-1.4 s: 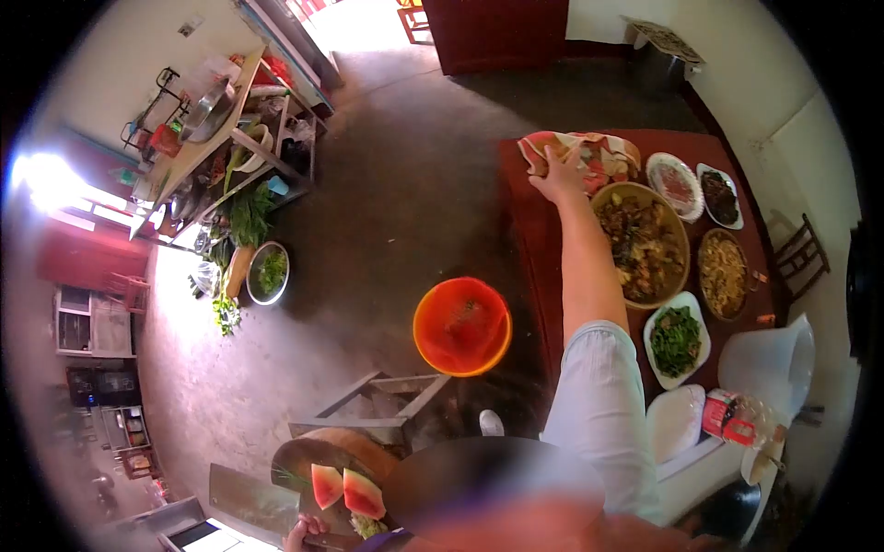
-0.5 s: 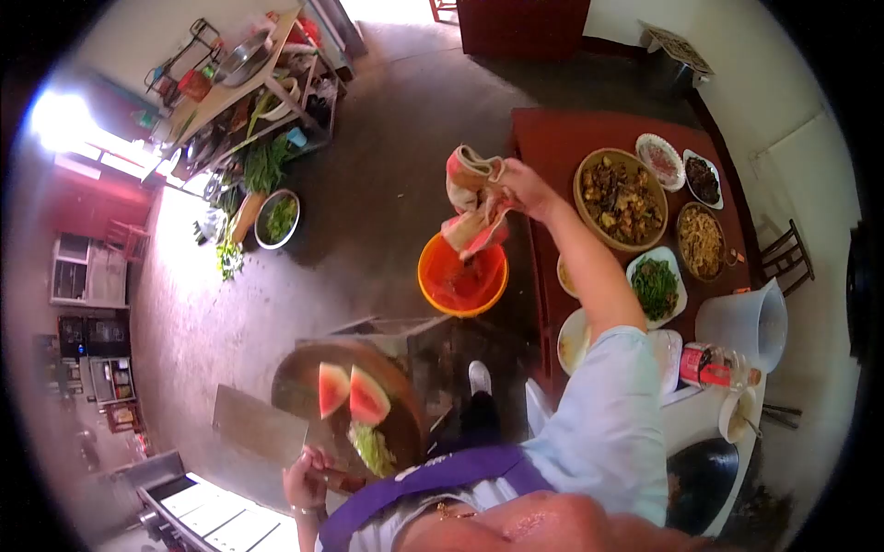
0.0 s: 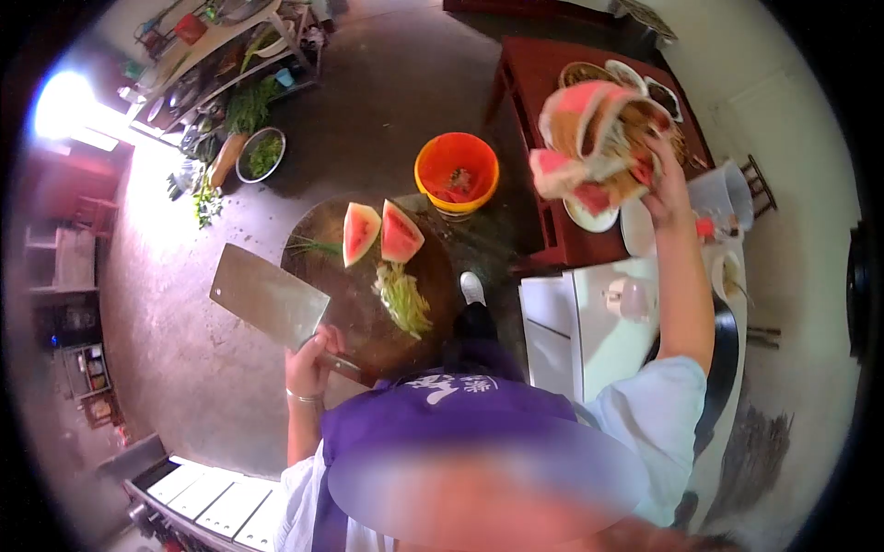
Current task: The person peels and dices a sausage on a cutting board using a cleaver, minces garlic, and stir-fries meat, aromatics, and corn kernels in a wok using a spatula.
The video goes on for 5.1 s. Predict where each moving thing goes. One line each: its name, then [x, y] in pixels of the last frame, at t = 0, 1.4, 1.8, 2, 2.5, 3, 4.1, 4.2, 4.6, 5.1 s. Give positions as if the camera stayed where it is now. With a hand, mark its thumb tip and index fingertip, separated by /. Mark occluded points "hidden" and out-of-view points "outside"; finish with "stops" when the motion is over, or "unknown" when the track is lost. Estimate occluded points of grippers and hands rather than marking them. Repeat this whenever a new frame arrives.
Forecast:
cleaver with wooden handle: [276, 301] [618, 250] [615, 248] [614, 248] [581, 229] [589, 228] [618, 264] [619, 271] [614, 306] [594, 343]
pink and tan dishcloth: [597, 142] [598, 359] [605, 354] [607, 357] [626, 328] [658, 300] [607, 392] [605, 407] [593, 462] [591, 465]
white lidded jar with handle: [631, 298] [645, 288] [648, 282] [646, 285] [625, 278] [627, 280] [644, 307] [644, 313] [640, 338] [640, 335]
left hand: [319, 340]/[327, 343] [613, 299]/[620, 287] [617, 296]/[618, 292] [619, 296]/[620, 295] [587, 272]/[586, 273] [594, 270]/[592, 269] [615, 288]/[612, 293] [617, 294]/[614, 299] [615, 324]/[613, 330] [587, 369]/[598, 356]
right hand: [648, 137]/[634, 128] [629, 322]/[648, 315] [637, 320]/[650, 317] [637, 321]/[652, 315] [658, 282]/[667, 281] [697, 262]/[697, 262] [629, 381]/[639, 374] [623, 399]/[634, 391] [604, 461]/[617, 457] [617, 466]/[629, 461]

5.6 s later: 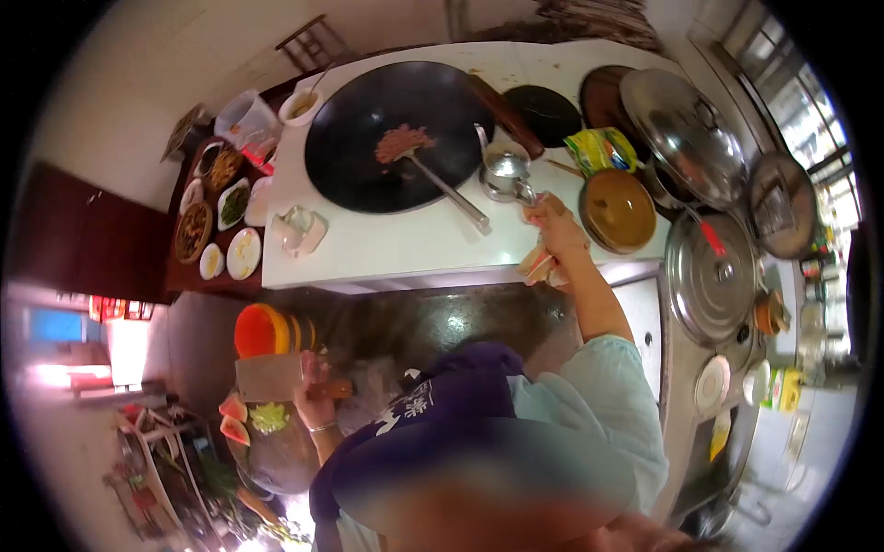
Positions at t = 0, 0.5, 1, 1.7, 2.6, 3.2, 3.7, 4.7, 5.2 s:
cleaver with wooden handle: [276, 378] [314, 416] [285, 433] [295, 469] [283, 450] [236, 427] [223, 409] [224, 319] [224, 235]
pink and tan dishcloth: [544, 251] [550, 233] [567, 204] stops
long metal spatula: [442, 185] [442, 185] [437, 173] [435, 158] [442, 158] [439, 154] [481, 86] [463, 192] [425, 182]
diced reddish meat: [401, 142] [401, 142] [401, 142] [400, 160] [394, 149] [393, 160] [385, 154] stops
left hand: [306, 378]/[300, 355] [360, 422]/[344, 404] [330, 448]/[323, 431] [336, 473]/[322, 459] [323, 460]/[315, 444] [271, 444]/[267, 428] [255, 421]/[250, 407] [249, 336]/[253, 327] [249, 261]/[248, 254]
right hand: [545, 219]/[544, 204] [539, 174]/[545, 162] [448, 212]/[449, 210] [453, 192]/[447, 181] [443, 186]/[440, 170] [430, 187]/[428, 182] [433, 88]/[431, 90] [467, 234]/[461, 207] [267, 292]/[251, 253]

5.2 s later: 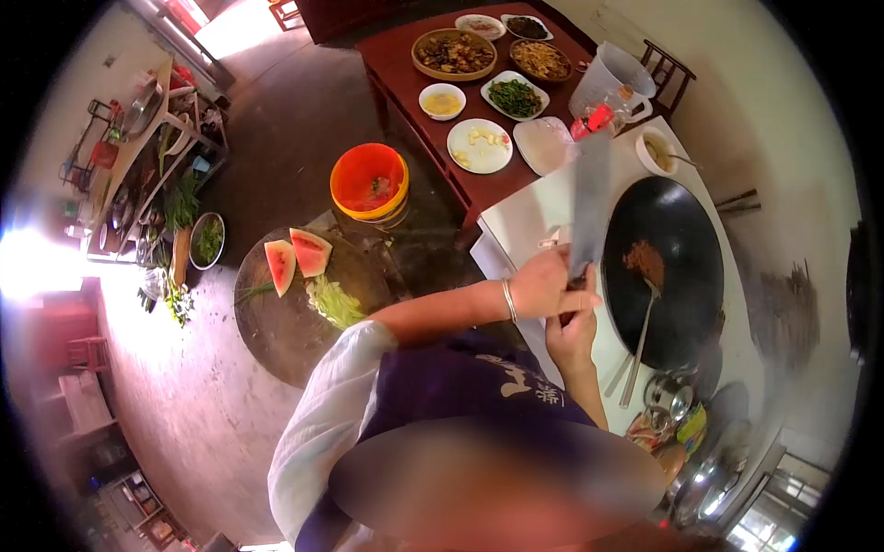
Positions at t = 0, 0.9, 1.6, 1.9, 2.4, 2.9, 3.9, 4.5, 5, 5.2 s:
cleaver with wooden handle: [588, 214] [551, 212] [457, 234] [361, 345] [325, 377] [323, 375] [322, 361] [306, 368] stops
garlic clove: [461, 157] [467, 146] [351, 314] [299, 381] hidden hidden [286, 373] hidden hidden hidden
left hand: [590, 292]/[583, 268] [467, 157]/[468, 156] [364, 316]/[361, 310] [312, 375]/[308, 372] [325, 403]/[332, 402] [320, 389]/[333, 382] [300, 368]/[299, 359] stops
right hand: [546, 306]/[583, 269] [546, 265]/[550, 264] [461, 319]/[467, 271] [384, 402]/[380, 366] [352, 411]/[339, 390] [351, 405]/[334, 386] [347, 389]/[348, 378] [337, 392]/[334, 379] stops

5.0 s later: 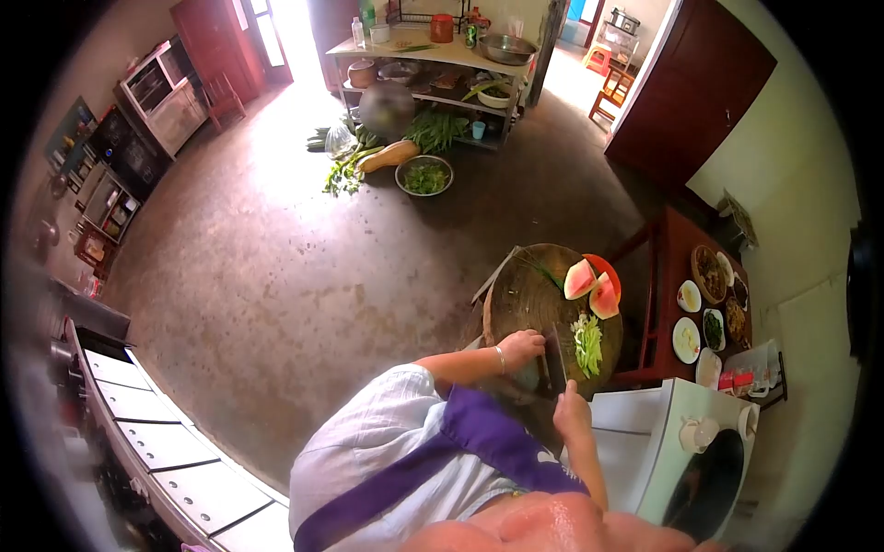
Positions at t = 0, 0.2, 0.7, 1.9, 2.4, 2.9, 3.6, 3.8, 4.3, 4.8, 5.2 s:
cleaver with wooden handle: [555, 362] [555, 356] [557, 359] [554, 355] [553, 358] [551, 362] [569, 361] [562, 365] [561, 379] stops
left hand: [531, 357]/[540, 352] [530, 357]/[540, 351] [531, 357]/[541, 352] [527, 357]/[535, 353] [524, 358]/[534, 354] [522, 359]/[532, 355] [536, 347]/[539, 343] [536, 348]/[541, 340] [544, 333]/[541, 330] [556, 352]/[559, 349] [550, 332]/[549, 329]
right hand: [559, 395]/[567, 386] [559, 394]/[567, 385] [558, 394]/[566, 384] [557, 392]/[566, 381] [558, 391]/[565, 381] [558, 392]/[565, 386] [573, 393]/[579, 389] [570, 400]/[574, 392] [578, 414]/[575, 395] [577, 403]/[574, 388] [581, 417]/[582, 400]

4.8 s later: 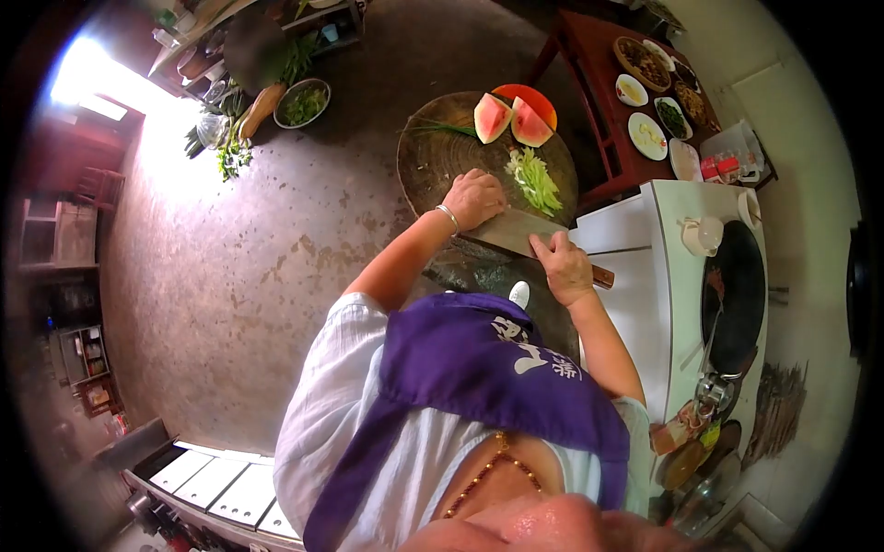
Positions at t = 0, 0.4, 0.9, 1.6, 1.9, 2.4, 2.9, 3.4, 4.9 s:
cleaver with wooden handle: [519, 233] [517, 234] [508, 206] [503, 212] [499, 210] [501, 205] [495, 209] [496, 216] [511, 230]
left hand: [498, 208]/[500, 203] [483, 188]/[480, 185] [475, 214]/[480, 202] [476, 212]/[480, 207] [472, 216]/[477, 210] [467, 219]/[475, 210] [465, 217]/[474, 209] [464, 219]/[474, 210] [471, 191]/[482, 201]
right hand: [548, 255]/[536, 240] [560, 269]/[551, 251] [532, 240]/[536, 239] [521, 240]/[527, 239] [518, 241]/[524, 241] [524, 239]/[529, 239] [520, 240]/[526, 238] [519, 241]/[526, 240] [527, 256]/[524, 253]

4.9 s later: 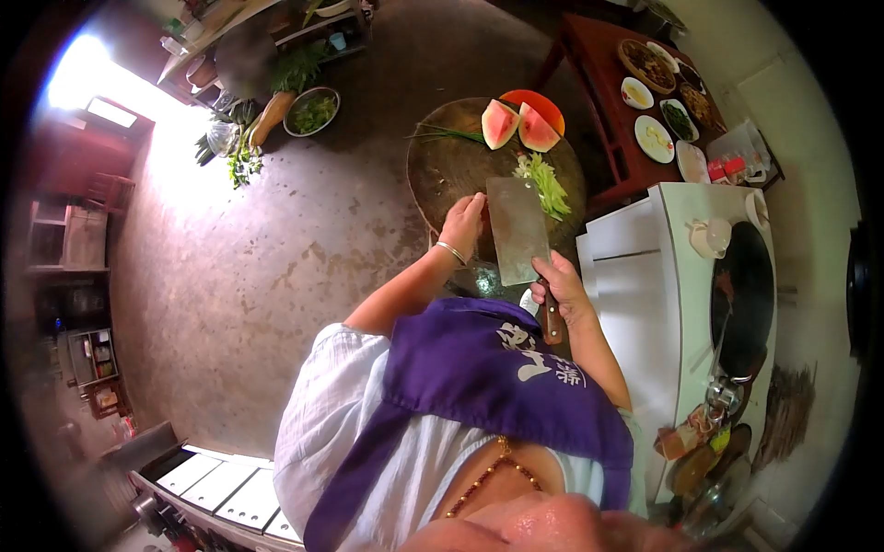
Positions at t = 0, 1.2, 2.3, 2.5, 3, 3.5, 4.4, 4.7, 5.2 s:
cleaver with wooden handle: [519, 235] [533, 245] [509, 227] [524, 230] [527, 229] [535, 230] [722, 306] [760, 322] [767, 319]
garlic clove: hidden [493, 210] [495, 201] [511, 203] [513, 203] [520, 200] [731, 282] [765, 309] hidden
left hand: [479, 196]/[491, 206] [480, 201]/[486, 194] [458, 166]/[465, 164] [464, 190]/[460, 187] [467, 191]/[462, 196] [511, 185]/[515, 199] [669, 230]/[666, 232] [741, 273]/[739, 272] [754, 299]/[763, 315]
right hand: [535, 260]/[532, 257] [540, 269]/[539, 269] [518, 251]/[513, 251] [532, 256]/[530, 256] [535, 256]/[532, 256] [541, 258]/[539, 259] [713, 324]/[708, 322] [753, 331]/[752, 329] [762, 327]/[761, 327]

